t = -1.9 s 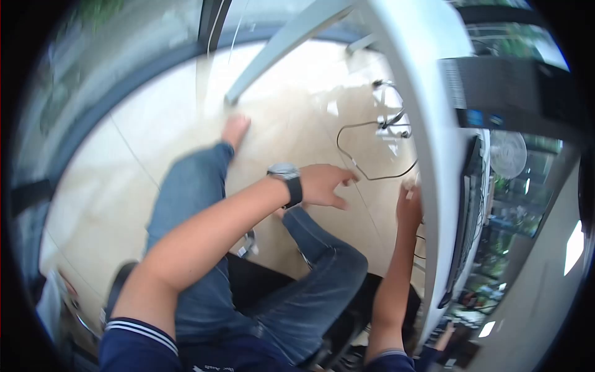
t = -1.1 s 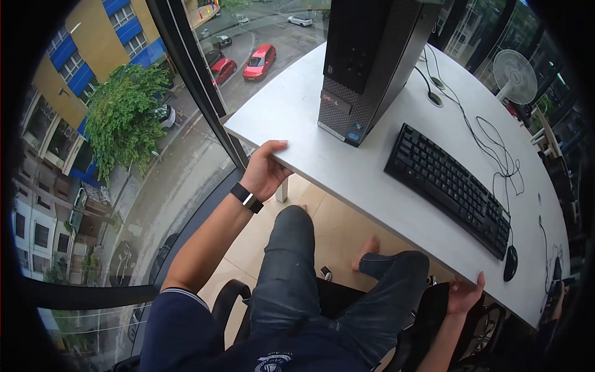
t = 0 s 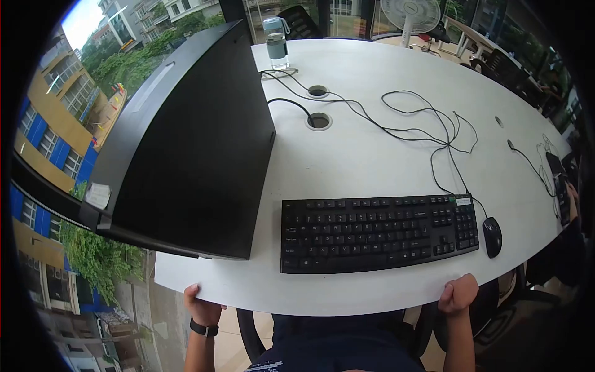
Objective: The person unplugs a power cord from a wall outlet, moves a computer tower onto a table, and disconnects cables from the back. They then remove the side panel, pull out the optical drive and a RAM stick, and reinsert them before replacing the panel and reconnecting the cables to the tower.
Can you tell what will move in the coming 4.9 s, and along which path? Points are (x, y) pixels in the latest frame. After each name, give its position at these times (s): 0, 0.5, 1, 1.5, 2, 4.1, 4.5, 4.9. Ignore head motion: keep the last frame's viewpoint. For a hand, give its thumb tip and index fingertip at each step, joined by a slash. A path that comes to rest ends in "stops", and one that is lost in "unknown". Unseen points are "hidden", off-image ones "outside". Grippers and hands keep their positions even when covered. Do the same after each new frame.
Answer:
black computer tower: (186, 149) (186, 149) (186, 149) (190, 142) (195, 132) (285, 86) (284, 92) (285, 91)
black keyboard USB cable: (418, 116) (418, 116) (418, 116) (418, 116) (418, 116) (426, 110) (416, 115) (408, 109)
left hand: (192, 283)/(211, 270) (198, 291)/(217, 320) (191, 240)/(76, 226) (187, 224)/(88, 231) (118, 194)/(80, 154) (284, 23)/(266, 55) (271, 30)/(258, 47) (267, 33)/(262, 36)
right hand: (451, 284)/(450, 289) (448, 283)/(448, 287) (273, 72)/(262, 92) (256, 62)/(233, 86) (288, 67)/(263, 75) (427, 4)/(433, 11) (391, 91)/(395, 90) (394, 92)/(394, 92)

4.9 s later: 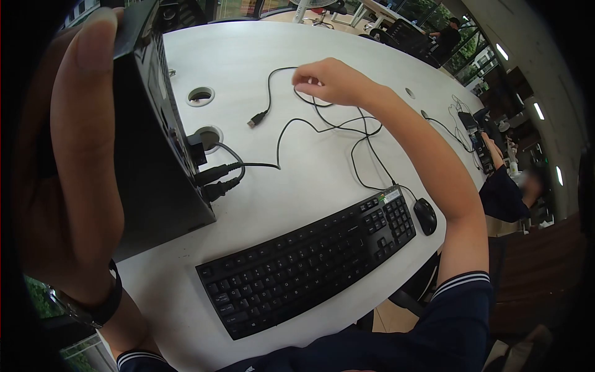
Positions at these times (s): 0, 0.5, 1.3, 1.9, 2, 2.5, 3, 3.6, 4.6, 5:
black computer tower: (149, 149) (150, 157) (153, 145) (150, 161) (149, 160) (152, 158) (96, 155) (150, 150) (136, 172) (135, 175)
black keyboard USB cable: (316, 100) (315, 89) (335, 81) (347, 83) (347, 82) (328, 87) (312, 87) stops
black mouse USB cable: (311, 126) (311, 126) (311, 126) (311, 126) (311, 126) (311, 126) (311, 126) (323, 158) (349, 147) (377, 145)
left hand: (83, 60)/(85, 64) (76, 65)/(97, 30) (82, 49)/(107, 19) (86, 46)/(105, 21) (83, 46)/(105, 18) (84, 51)/(101, 22) (86, 43)/(106, 17) (102, 33)/(89, 56) (88, 41)/(112, 12) (82, 53)/(109, 11)
right hand: (302, 86)/(301, 85) (368, 108)/(366, 107) (367, 72)/(365, 73) (385, 28)/(386, 26) (387, 9)/(387, 9) (345, 29)/(347, 29) (233, 178)/(221, 146) (388, 137)/(381, 134) (373, 160)/(374, 153) (367, 107)/(365, 104)

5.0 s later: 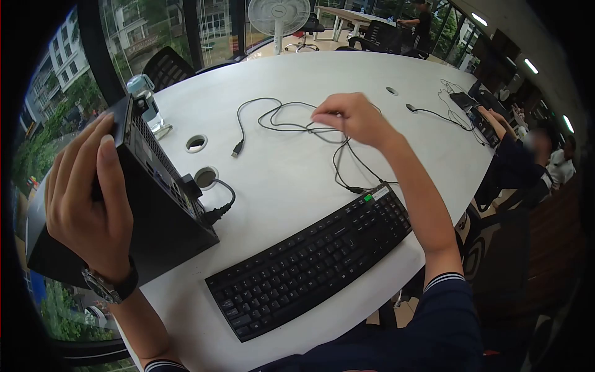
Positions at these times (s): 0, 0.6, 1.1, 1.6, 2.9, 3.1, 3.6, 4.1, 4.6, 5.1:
black computer tower: (144, 205) (115, 210) stops
black keyboard USB cable: (284, 113) (284, 113) (281, 98) (293, 103) (293, 103) (293, 103) (342, 119) (320, 115) stops
black mouse USB cable: (339, 149) (355, 161) (361, 147) (360, 145) (353, 136) (349, 136) (348, 124) (359, 173) (330, 190) (323, 167)
left hand: (101, 143)/(105, 120) (311, 151)/(316, 135) (264, 62)/(255, 63) (285, 80)/(267, 68) (348, 144)/(343, 138) (341, 147)/(337, 141) (351, 118)/(352, 109) (351, 191)/(330, 200) (320, 189)/(296, 180) (312, 165)/(295, 146)
right hand: (318, 119)/(319, 117) (371, 177)/(368, 174) (369, 190)/(366, 187) (368, 190)/(365, 187) (365, 166)/(364, 164) (366, 165)/(368, 163) (371, 162)/(375, 162) (389, 146)/(388, 144) (372, 143)/(363, 137) (372, 153)/(370, 155)

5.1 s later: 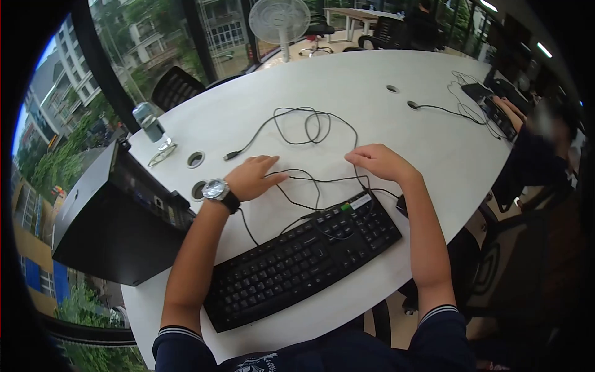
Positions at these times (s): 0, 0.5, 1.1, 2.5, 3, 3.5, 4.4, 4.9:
black computer tower: (116, 219) (116, 219) (116, 219) (99, 232) (130, 205) (129, 208) stops
thick black power cord: (213, 200) (213, 200) (213, 200) (217, 220) (221, 186) (218, 186) (215, 187) (222, 184)
left hand: (285, 177)/(275, 158) (264, 242)/(256, 208) (93, 203)/(79, 175) (106, 201)/(93, 186) (103, 197)/(94, 171) stops
right hand: (348, 160)/(352, 162) (345, 169)/(349, 160) (221, 220)/(210, 203) (225, 217)/(217, 214) (255, 197)/(231, 200) (256, 199)/(232, 202) (245, 199)/(223, 196) (233, 192)/(234, 189)

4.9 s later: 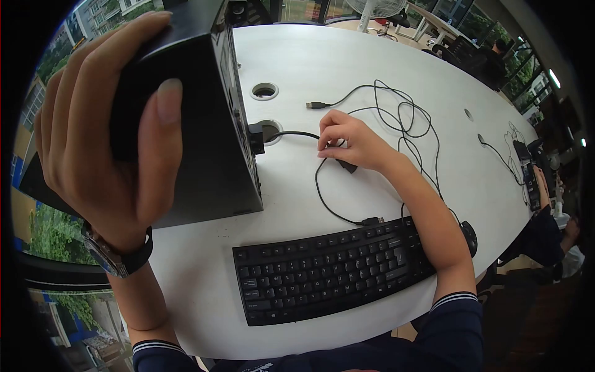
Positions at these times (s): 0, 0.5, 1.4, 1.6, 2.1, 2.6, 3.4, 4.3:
black computer tower: (177, 130) (180, 131) (116, 156) (114, 168) (103, 217) (95, 228) (92, 244) (109, 236)
thick black power cord: (318, 139) (320, 143) (280, 196) (280, 196) (280, 196) (280, 196) (280, 196) (234, 174)
right hand: (323, 153)/(325, 149) (337, 152)/(328, 147) (305, 103)/(299, 69) (192, 116)/(225, 37) (241, 22)/(191, 32) (155, 34)/(117, 56) (128, 132)/(128, 139) (268, 155)/(262, 145)

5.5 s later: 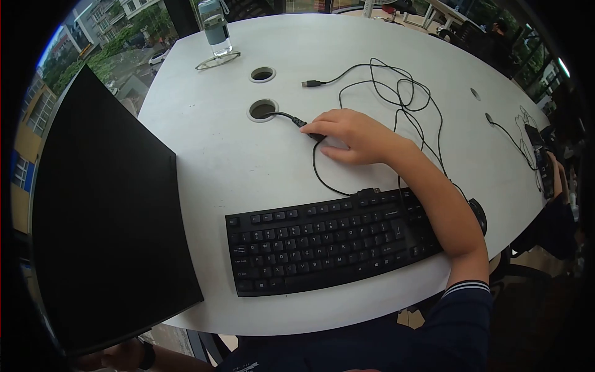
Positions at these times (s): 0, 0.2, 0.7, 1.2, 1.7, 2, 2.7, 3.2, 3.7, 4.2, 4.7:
thick black power cord: (296, 120) (297, 120) (299, 119) (303, 121) (288, 121) (296, 123) (312, 127) (315, 127) (314, 127) (302, 126) (302, 126)
left hand: (105, 339)/(63, 330) (121, 325)/(75, 325) (123, 320)/(77, 320) (130, 308)/(83, 320) (146, 320)/(96, 330) (149, 313)/(97, 319) (149, 304)/(100, 305) (149, 302)/(103, 300) (148, 301)/(105, 296) (149, 303)/(109, 294) (143, 303)/(107, 293)
right hand: (327, 149)/(308, 131) (337, 143)/(310, 131) (321, 148)/(310, 128) (325, 148)/(329, 131) (328, 136)/(325, 131) (321, 139)/(333, 132) (337, 130)/(335, 127) (335, 129)/(331, 125) (333, 129)/(328, 124) (333, 130)/(323, 124) (333, 133)/(317, 124)

